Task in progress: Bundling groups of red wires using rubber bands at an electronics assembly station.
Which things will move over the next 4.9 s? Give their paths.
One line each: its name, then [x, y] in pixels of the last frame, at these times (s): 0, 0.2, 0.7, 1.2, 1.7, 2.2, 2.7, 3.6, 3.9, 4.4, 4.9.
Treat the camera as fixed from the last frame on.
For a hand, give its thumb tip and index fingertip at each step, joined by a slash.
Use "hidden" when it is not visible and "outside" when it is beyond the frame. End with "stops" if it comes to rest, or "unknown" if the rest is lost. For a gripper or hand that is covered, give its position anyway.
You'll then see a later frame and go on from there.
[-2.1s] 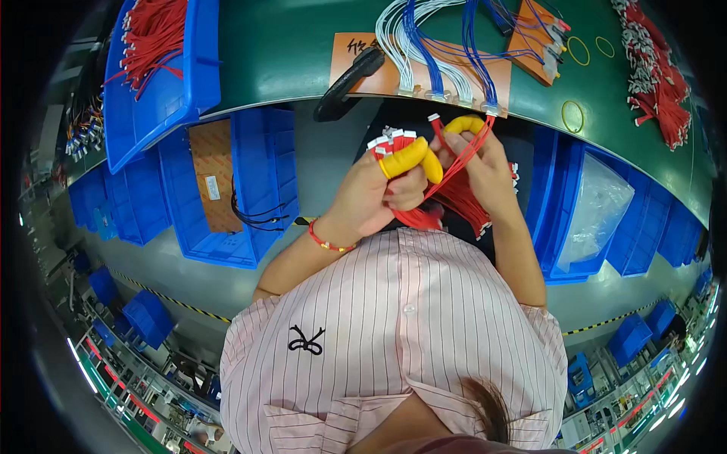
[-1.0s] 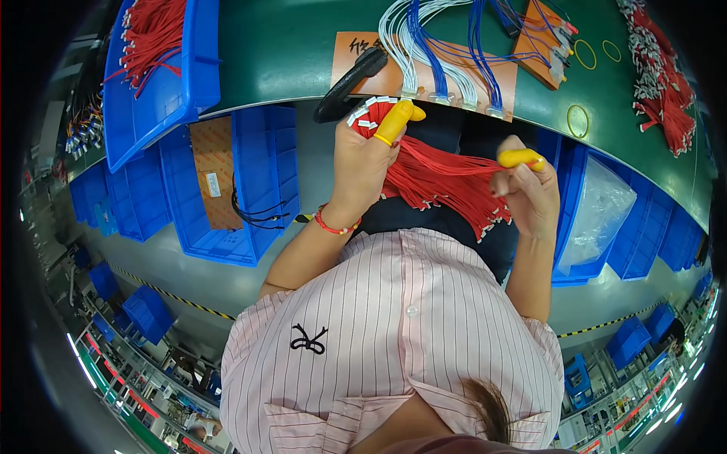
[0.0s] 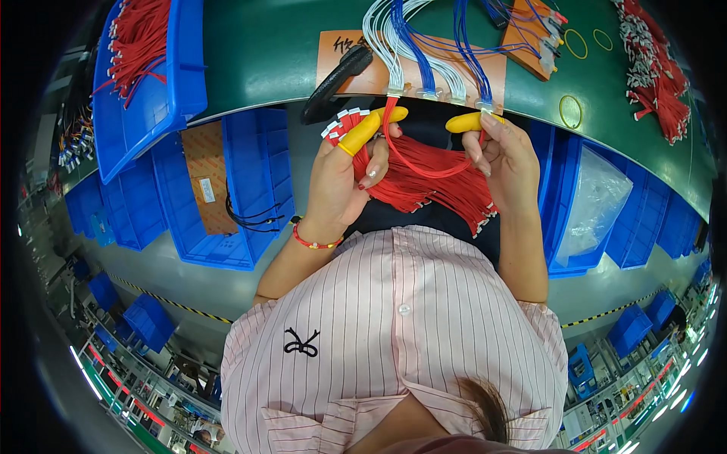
bunch of red wires with white connectors: [350, 134] [347, 134] [365, 119] [398, 193] [378, 144] [358, 122] [357, 115] [348, 128] [371, 120] [388, 165] [374, 132]
red wire with white connectors: hidden hidden hidden [434, 129] [430, 158] [455, 155] [430, 173] [434, 177] [439, 174] [447, 206] hidden
left hand: [366, 120]/[396, 122] [363, 121]/[390, 119] [385, 99]/[415, 107] [414, 181]/[429, 208] [399, 134]/[425, 134] [389, 112]/[400, 116] [393, 102]/[403, 110] [365, 114]/[391, 110] [391, 95]/[421, 98] [407, 150]/[413, 179] [389, 109]/[422, 116]
right hand: [493, 115]/[461, 127] [499, 113]/[462, 117] [411, 164]/[415, 152] [441, 142]/[437, 136] [437, 159]/[427, 163] [529, 157]/[516, 145] [482, 143]/[461, 141] [498, 116]/[475, 115] [438, 147]/[436, 141] [430, 146]/[426, 141] [429, 157]/[429, 139]

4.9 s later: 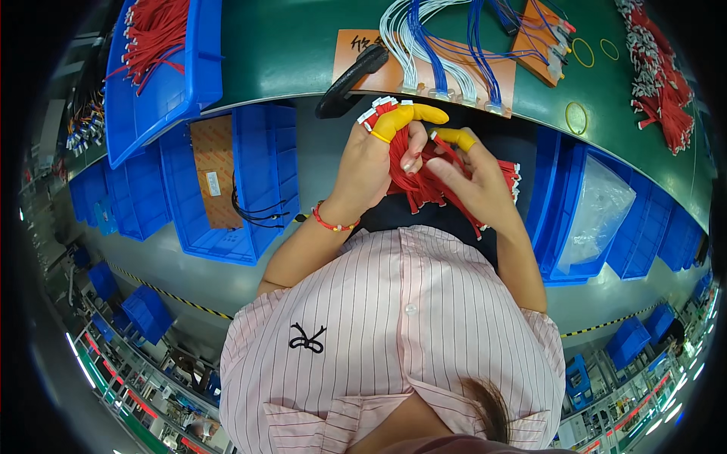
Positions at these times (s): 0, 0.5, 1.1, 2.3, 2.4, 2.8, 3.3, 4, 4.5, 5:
bunch of red wires with white connectors: [386, 131] [386, 124] [386, 116] [370, 114] [370, 113] [367, 119] [388, 117] [418, 161] [374, 126] [374, 116]
red wire with white connectors: [448, 152] [437, 154] [465, 161] [441, 169] [442, 171] [443, 174] [449, 174] hidden hidden hidden
red wire with white connectors: hidden hidden hidden hidden hidden hidden hidden [468, 167] [455, 156] [465, 165]
left hand: [401, 108]/[432, 117] [398, 104]/[421, 105] [405, 103]/[425, 113] [390, 100]/[413, 103] [390, 100]/[413, 103] [384, 104]/[412, 107] [406, 97]/[433, 113] [450, 163]/[464, 151] [403, 120]/[425, 133] [400, 109]/[418, 116]
right hand: [438, 158]/[438, 141] [413, 155]/[419, 144] [519, 188]/[508, 166] [495, 123]/[471, 122] [496, 122]/[472, 123] [501, 118]/[476, 124] [493, 122]/[476, 124] [450, 169]/[450, 133] [494, 177]/[483, 154] [527, 181]/[517, 174]

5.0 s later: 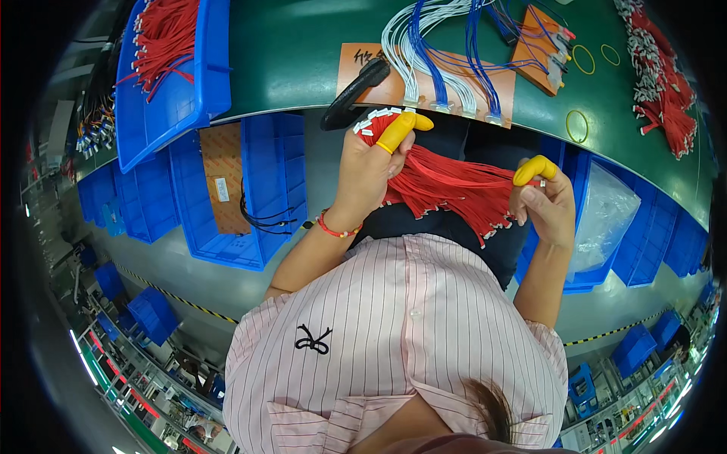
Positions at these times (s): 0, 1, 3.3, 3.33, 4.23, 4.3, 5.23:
bunch of red wires with white connectors: [377, 127] [371, 130] [245, 249] [220, 236] hidden hidden hidden
red wire with white connectors: [466, 175] [447, 187] hidden hidden hidden hidden hidden
left hand: [402, 120]/[420, 127] [390, 119]/[418, 126] [84, 317]/[115, 321] [72, 322]/[100, 321] outside outside [141, 68]/[139, 57]
right hand: [527, 190]/[517, 183] [498, 130]/[474, 133] [455, 184]/[450, 157] [456, 185]/[451, 156] [424, 194]/[424, 156] [423, 193]/[423, 158] [427, 191]/[428, 161]

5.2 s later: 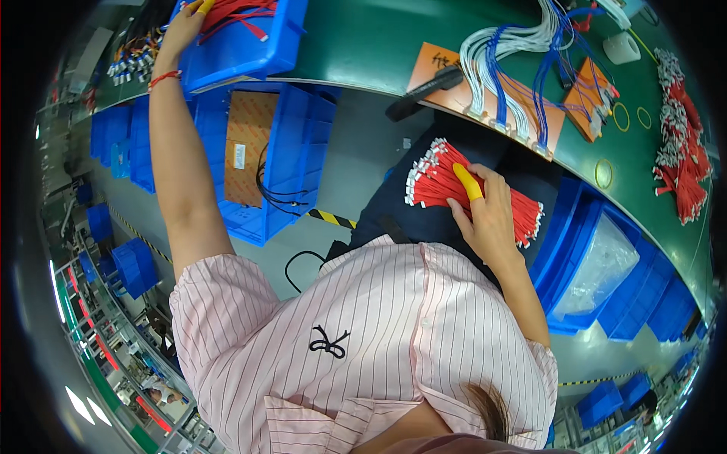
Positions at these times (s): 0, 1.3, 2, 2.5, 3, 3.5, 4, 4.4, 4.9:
red wire with white connectors: hidden [504, 184] [483, 194] [481, 196] [487, 192] [500, 199] [445, 138] [441, 128] [440, 122]
red wire with white connectors: hidden hidden hidden hidden hidden [477, 167] [477, 176] [487, 193] [481, 191]
left hand: [200, 9]/outside [465, 131]/[475, 137] [459, 123]/[475, 128] [440, 131]/[459, 131] [465, 120]/[484, 132] [465, 171]/[473, 203] [458, 137]/[476, 148] [462, 130]/[471, 134] [459, 124]/[470, 127]
right hand: [458, 201]/[467, 173] [566, 201]/[555, 187] [538, 168]/[523, 160] [545, 161]/[526, 157] [480, 185]/[482, 180] [480, 178]/[479, 174] [484, 198]/[483, 188] [543, 201]/[534, 188] [536, 170]/[521, 161]

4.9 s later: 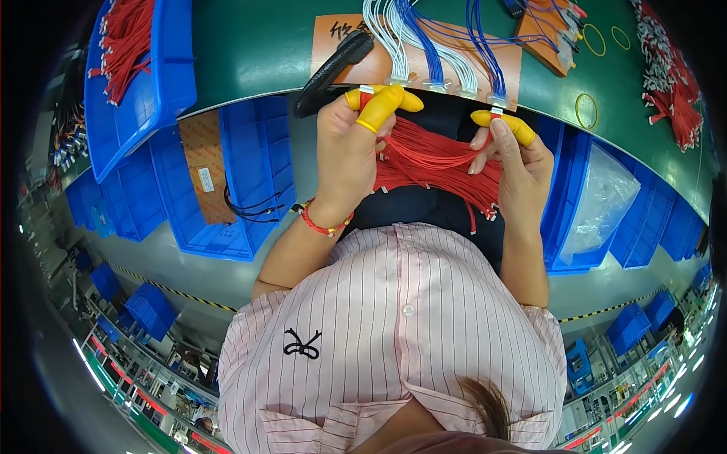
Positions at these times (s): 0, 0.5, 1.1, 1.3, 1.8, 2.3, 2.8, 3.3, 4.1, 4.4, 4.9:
small bunch of red wires with white connectors: hidden hidden hidden hidden hidden [390, 152] [375, 105] [368, 98] [354, 122] [354, 124] [374, 98]
red wire with white connectors: [366, 100] [351, 131] [370, 97] [374, 90] [382, 120] hidden hidden hidden hidden hidden hidden
red wire with white connectors: [437, 166] [441, 176] [444, 176] [443, 175] [447, 183] hidden hidden hidden hidden hidden hidden
red wire with white connectors: hidden hidden hidden hidden [433, 127] [451, 143] [457, 151] [448, 177] [442, 172] [444, 178] [445, 178]
left hand: [389, 96]/[405, 95] [354, 105]/[394, 107] [381, 95]/[414, 101] [388, 87]/[422, 99] [389, 111]/[402, 149] [411, 147]/[435, 144] [394, 106]/[420, 107] [389, 94]/[414, 94] [366, 113]/[405, 113] [364, 113]/[403, 114] [390, 90]/[423, 104]
right hand: [500, 124]/[481, 116] [509, 116]/[486, 113] [517, 112]/[481, 113] [461, 138]/[455, 131] [440, 134]/[442, 129] [449, 148]/[451, 139] [517, 165]/[510, 151] [526, 145]/[499, 135] [506, 119]/[480, 120] [511, 114]/[480, 116] [475, 131]/[466, 122]

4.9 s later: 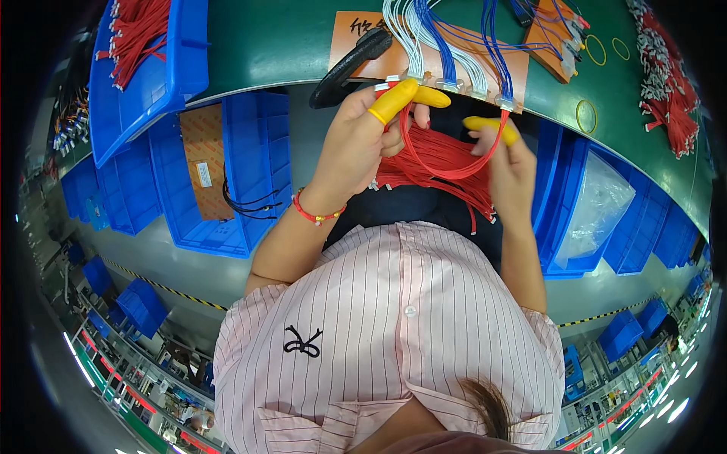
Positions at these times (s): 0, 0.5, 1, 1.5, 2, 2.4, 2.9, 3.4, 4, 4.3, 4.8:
small bunch of red wires with white connectors: [386, 95] [395, 118] [423, 209] [382, 115] [375, 105] [373, 101] [364, 126] [382, 96] [411, 177] [388, 146] [374, 108]
red wire with white connectors: [452, 175] [453, 183] [448, 300] hidden hidden hidden hidden hidden hidden hidden hidden
red wire with white connectors: hidden hidden [449, 130] [452, 152] [442, 170] [447, 170] [451, 176] [453, 172] [464, 216] hidden hidden
red wire with white connectors: hidden hidden hidden hidden hidden hidden hidden hidden [431, 123] [451, 137] [466, 158]
left hand: [402, 88]/[433, 104] [411, 106]/[427, 135] [420, 177]/[420, 208] [403, 107]/[427, 115] [406, 96]/[417, 101] [394, 95]/[422, 97] [375, 108]/[414, 111] [398, 82]/[430, 104] [421, 165]/[432, 192] [412, 141]/[432, 131] [405, 100]/[421, 105]
right hand: [479, 132]/[470, 124] [434, 137]/[439, 128] [464, 139]/[462, 130] [485, 166]/[476, 151] [499, 157]/[489, 143] [507, 120]/[489, 114] [514, 118]/[492, 115] [475, 131]/[469, 122] [440, 129]/[444, 124] [458, 140]/[454, 136] [529, 169]/[522, 156]

